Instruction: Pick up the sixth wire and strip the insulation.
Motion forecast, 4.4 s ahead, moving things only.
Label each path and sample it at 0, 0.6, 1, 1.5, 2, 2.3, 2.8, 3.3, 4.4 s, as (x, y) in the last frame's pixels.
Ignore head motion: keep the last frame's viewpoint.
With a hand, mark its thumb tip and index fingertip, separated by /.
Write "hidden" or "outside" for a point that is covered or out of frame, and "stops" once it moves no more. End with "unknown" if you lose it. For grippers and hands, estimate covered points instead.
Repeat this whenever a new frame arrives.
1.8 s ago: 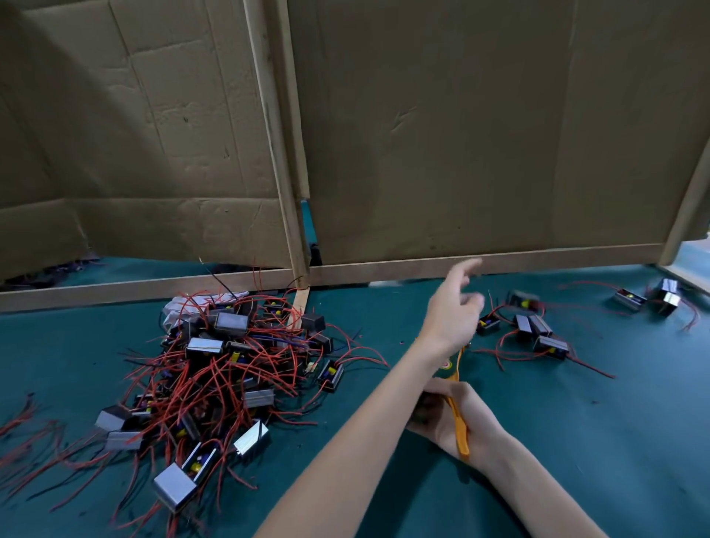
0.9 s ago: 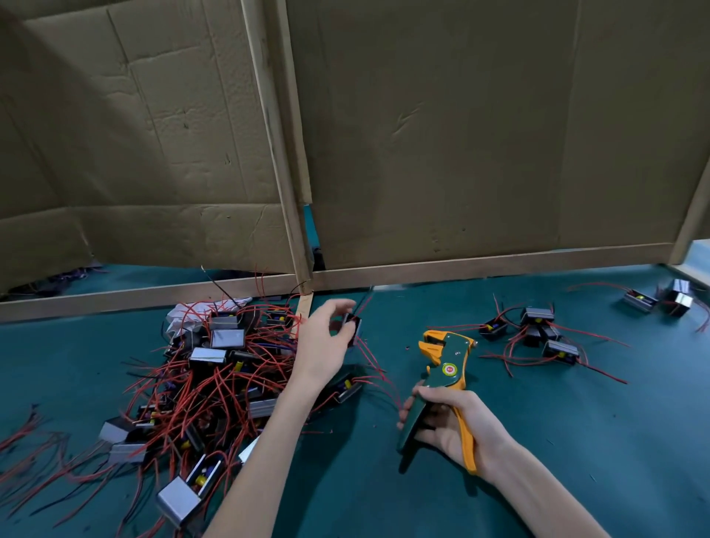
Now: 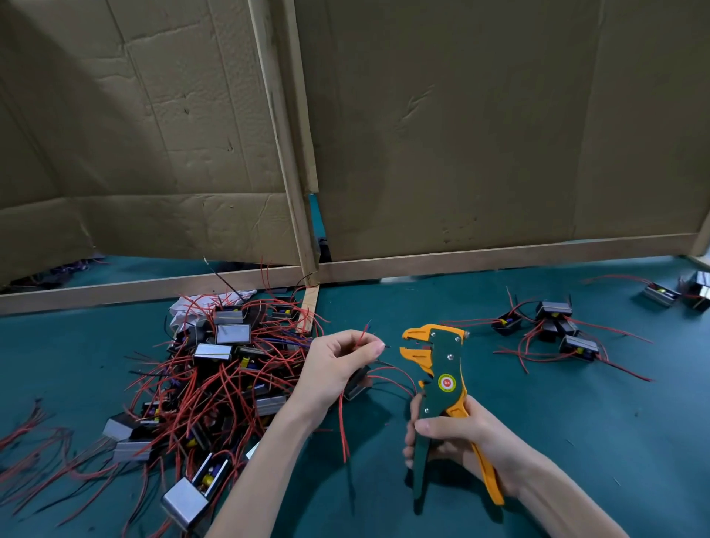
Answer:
green and orange wire stripper: (446, 384) (441, 392) (441, 393) (439, 393) (440, 395) (443, 387) (458, 374) (447, 385) (446, 395)
left hand: (381, 345)/(382, 351) (388, 351)/(386, 364) (390, 352)/(387, 366) (390, 355)/(387, 369) (390, 358)/(386, 370) (381, 347)/(383, 357) (377, 350)/(384, 354) (379, 348)/(383, 355) (386, 358)/(392, 368)
right hand: (411, 436)/(410, 425) (408, 449)/(408, 435) (410, 448)/(409, 435) (411, 449)/(411, 438) (407, 448)/(412, 442) (395, 428)/(421, 444) (420, 417)/(419, 411) (414, 436)/(415, 429) (406, 441)/(425, 444)

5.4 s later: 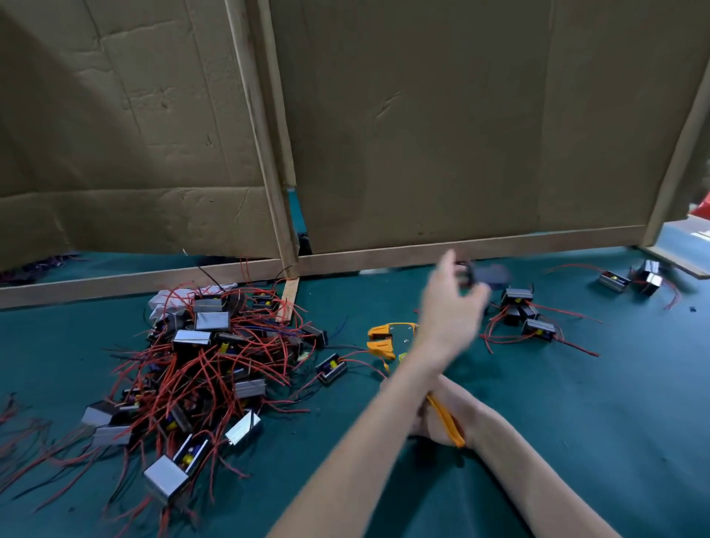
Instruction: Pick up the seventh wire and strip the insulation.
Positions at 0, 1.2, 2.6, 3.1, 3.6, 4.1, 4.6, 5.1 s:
green and orange wire stripper: (394, 349) (422, 351) (406, 362) (405, 363) (407, 366) (419, 350) (411, 354) (404, 364)
small black module with red wires: (488, 275) (584, 374) stops
small black module with red wires: (331, 369) (340, 385) (321, 362) (328, 368) (324, 371) (348, 386) (343, 367) (333, 361)
left hand: (482, 290)/(450, 254) (341, 373)/(353, 358) (343, 336)/(346, 340) (358, 340)/(361, 343) (356, 340)/(359, 345) (360, 360)/(364, 364) (343, 344)/(352, 324) (356, 347)/(364, 341)
right hand: (388, 388)/(383, 396) (395, 382)/(390, 383) (382, 407)/(379, 401) (382, 407)/(380, 402) (375, 410)/(382, 408) (386, 383)/(385, 383) (382, 395)/(380, 393) (379, 409)/(377, 405)

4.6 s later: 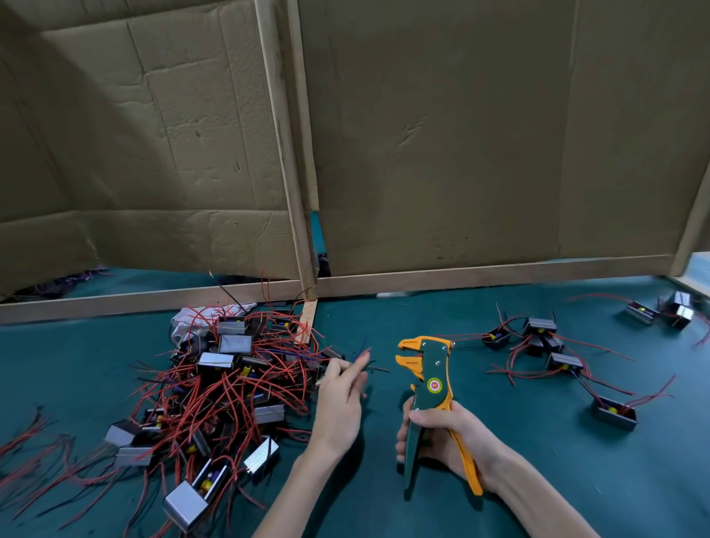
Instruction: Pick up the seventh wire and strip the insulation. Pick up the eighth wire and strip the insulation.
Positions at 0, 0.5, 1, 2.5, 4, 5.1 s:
green and orange wire stripper: (434, 386) (426, 396) (427, 400) (480, 368) (469, 369) (438, 395)
small black module with red wires: (362, 395) (353, 389) (348, 386) (471, 298) stops
small black module with red wires: hidden hidden hidden hidden (379, 389) (355, 391)
left hand: (363, 370)/(372, 350) (376, 375)/(385, 370) (373, 375)/(384, 371) (336, 367)/(339, 356) (364, 358)/(389, 367) (386, 360)/(387, 364)
right hand: (404, 428)/(401, 425) (401, 442)/(398, 438) (401, 445)/(401, 441) (438, 380)/(437, 381) (431, 388)/(427, 387) (405, 438)/(403, 431)

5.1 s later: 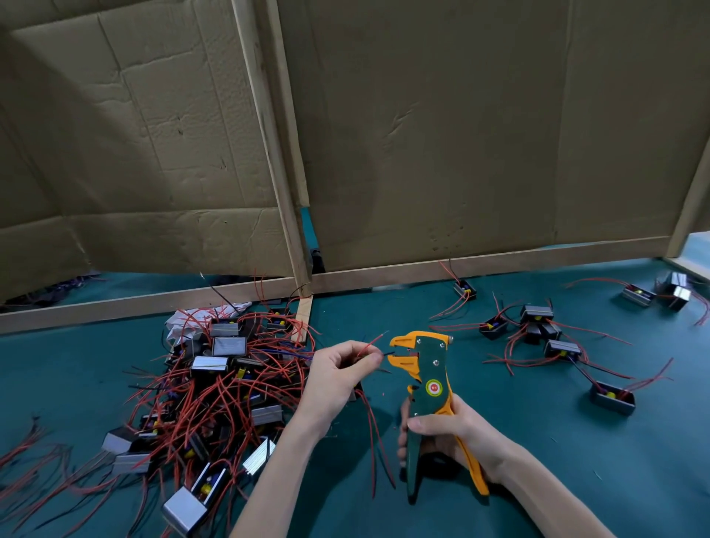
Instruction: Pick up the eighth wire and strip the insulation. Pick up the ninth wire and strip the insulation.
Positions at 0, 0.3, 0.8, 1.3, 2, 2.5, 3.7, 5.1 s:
green and orange wire stripper: (434, 388) (435, 392) (444, 380) (442, 379) (435, 389) (433, 391) (473, 362) (467, 364)
small black module with red wires: (351, 388) (352, 391) (352, 381) (346, 384) (347, 387) (346, 390) (409, 295) (464, 314)
left hand: (381, 355)/(382, 359) (382, 359)/(384, 364) (363, 340)/(364, 349) (365, 345)/(369, 350) (382, 354)/(385, 356) (383, 354)/(386, 358) (427, 277)/(432, 270) (266, 272)/(270, 274)
right hand: (402, 432)/(400, 425) (405, 438)/(405, 431) (405, 413)/(413, 414) (406, 415)/(409, 414) (404, 432)/(405, 424) (402, 438)/(404, 430) (434, 380)/(429, 380) (429, 381)/(423, 382)

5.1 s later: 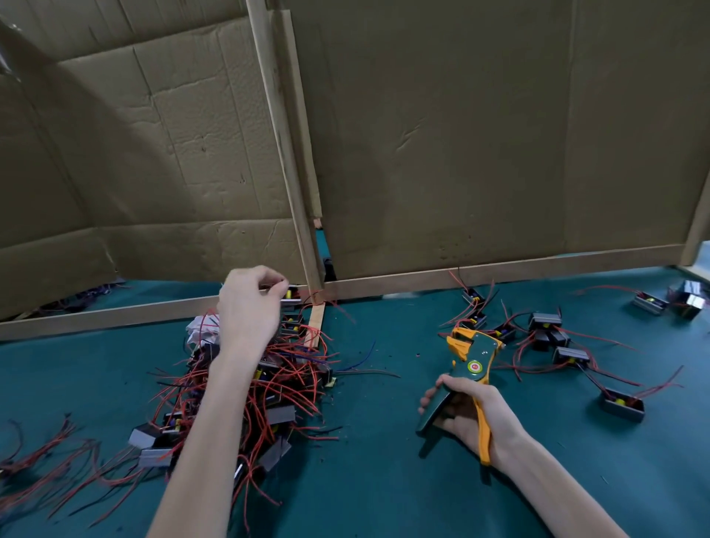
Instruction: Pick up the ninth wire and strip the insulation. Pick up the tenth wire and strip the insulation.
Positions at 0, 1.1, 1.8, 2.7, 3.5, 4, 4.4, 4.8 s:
green and orange wire stripper: (475, 368) (454, 378) (445, 389) (444, 386) (450, 384) (448, 387) (448, 390) (481, 367)
small black module with red wires: (288, 295) (375, 364) (371, 367) (375, 367) (372, 355) stops
left hand: (283, 279)/(286, 281) (385, 341)/(378, 339) (398, 362)/(396, 362) (387, 354)/(389, 354) (385, 348)/(391, 351) (395, 354)/(399, 357) (392, 353)/(397, 356) (385, 353)/(390, 334)
right hand: (437, 384)/(432, 386) (419, 415)/(416, 412) (415, 431)/(414, 428) (407, 416)/(413, 422) (421, 427)/(418, 422) (419, 431)/(420, 427) (405, 419)/(424, 433) (442, 386)/(437, 384)

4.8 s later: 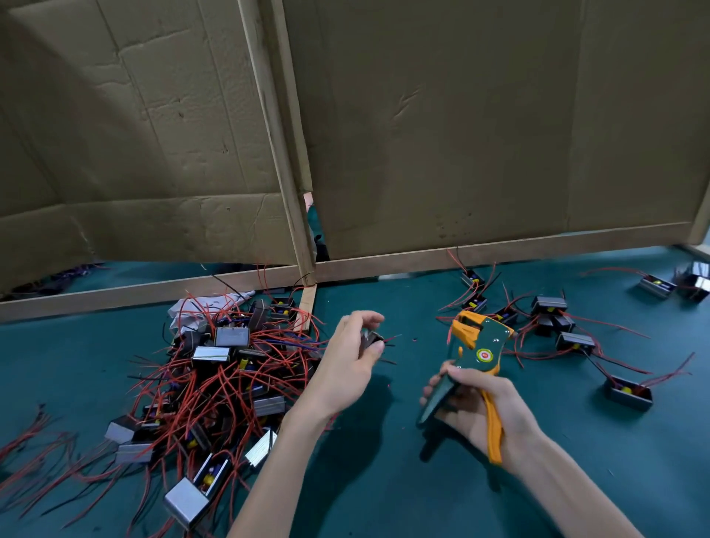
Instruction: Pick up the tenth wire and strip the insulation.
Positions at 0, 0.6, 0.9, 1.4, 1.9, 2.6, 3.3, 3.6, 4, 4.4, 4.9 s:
green and orange wire stripper: (484, 356) (486, 385) (466, 361) (469, 360) (459, 365) (445, 383) (450, 374) (503, 347) (493, 348) (480, 353) (455, 374)
small black module with red wires: (369, 342) (607, 330) (628, 330) stops
small black module with red and black wires: hidden hidden hidden (261, 261) (347, 350) (354, 353) (362, 354) (379, 364) (355, 376) (378, 373) (353, 346)
left hand: (381, 341)/(385, 321) (551, 301)/(509, 278) (291, 280)/(278, 275) (269, 250)/(277, 237) (371, 321)/(376, 322) (391, 346)/(392, 352) (382, 341)/(392, 349) (398, 356)/(409, 338) (339, 372)/(342, 381) (372, 346)/(386, 341) (388, 335)/(393, 336)
right hand: (441, 376)/(435, 374) (441, 385)/(436, 377) (428, 387)/(423, 387) (428, 385)/(421, 389) (420, 406)/(419, 398) (413, 437)/(409, 426) (409, 409)/(416, 408) (458, 364)/(454, 361) (450, 372)/(444, 368) (438, 388)/(436, 382) (423, 420)/(416, 411)

